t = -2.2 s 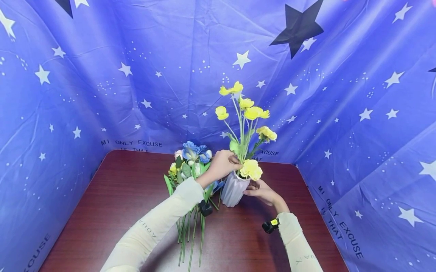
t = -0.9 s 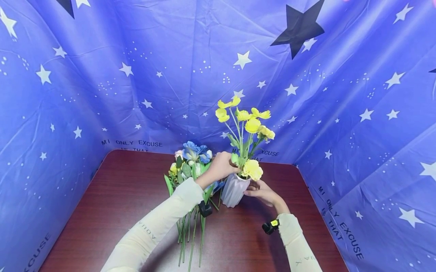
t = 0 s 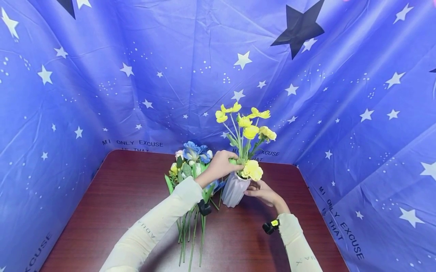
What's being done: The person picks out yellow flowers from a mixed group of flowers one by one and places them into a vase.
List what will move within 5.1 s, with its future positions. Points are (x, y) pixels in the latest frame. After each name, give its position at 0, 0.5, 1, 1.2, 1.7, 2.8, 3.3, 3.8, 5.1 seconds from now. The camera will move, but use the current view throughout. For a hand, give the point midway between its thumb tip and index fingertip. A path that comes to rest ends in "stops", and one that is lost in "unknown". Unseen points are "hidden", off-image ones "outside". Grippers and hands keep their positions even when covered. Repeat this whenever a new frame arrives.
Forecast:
left hand: (248, 163) (249, 167) (248, 166) (248, 166) (243, 163) (196, 159) (181, 174) (179, 189) (184, 196)

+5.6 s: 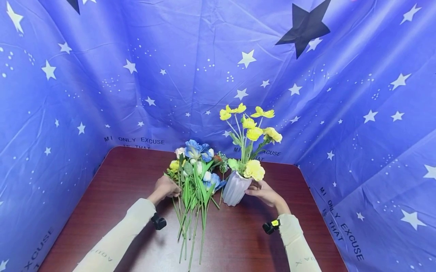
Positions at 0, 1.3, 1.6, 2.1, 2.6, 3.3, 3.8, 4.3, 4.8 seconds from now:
yellow poppy stem: (178, 185) (190, 159) (201, 149) (217, 137) (223, 128) (242, 143) (246, 149) stops
left hand: (184, 192) (197, 167) (208, 160) (224, 147) (234, 137) (246, 152) (249, 161) (247, 164) (247, 164)

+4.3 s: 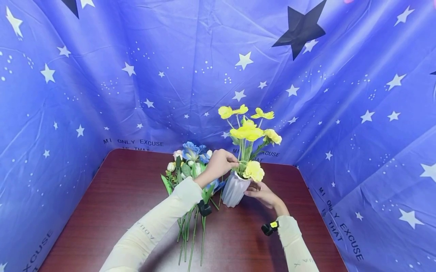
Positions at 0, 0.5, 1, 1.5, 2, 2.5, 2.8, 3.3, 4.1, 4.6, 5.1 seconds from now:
left hand: (245, 165) (245, 165) (243, 164) (214, 153) (189, 166) (178, 187) (178, 194) (180, 197) (182, 196) (182, 197) (177, 194)

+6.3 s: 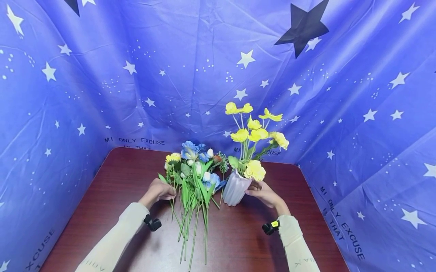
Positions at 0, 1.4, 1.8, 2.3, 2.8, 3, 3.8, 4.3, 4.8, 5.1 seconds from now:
yellow sunflower stem: (173, 182) (203, 152) (216, 145) (230, 140) (242, 141) (245, 143) (249, 150) (250, 153) (249, 155) (247, 156)
left hand: (180, 194) (204, 165) (219, 158) (232, 153) (246, 154) (247, 156) (247, 160) stops

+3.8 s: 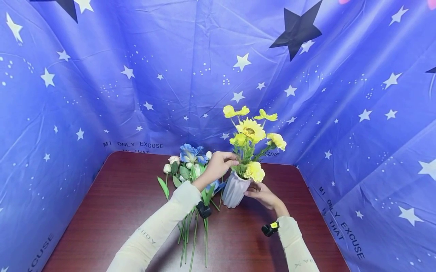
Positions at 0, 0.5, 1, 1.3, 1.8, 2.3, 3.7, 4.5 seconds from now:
yellow sunflower stem: (247, 152) (248, 154) (247, 156) (245, 157) (242, 161) (242, 161) (237, 166) (236, 169)
left hand: (245, 162) (246, 167) (247, 165) (246, 164) (245, 167) (244, 167) (238, 172) (237, 169)

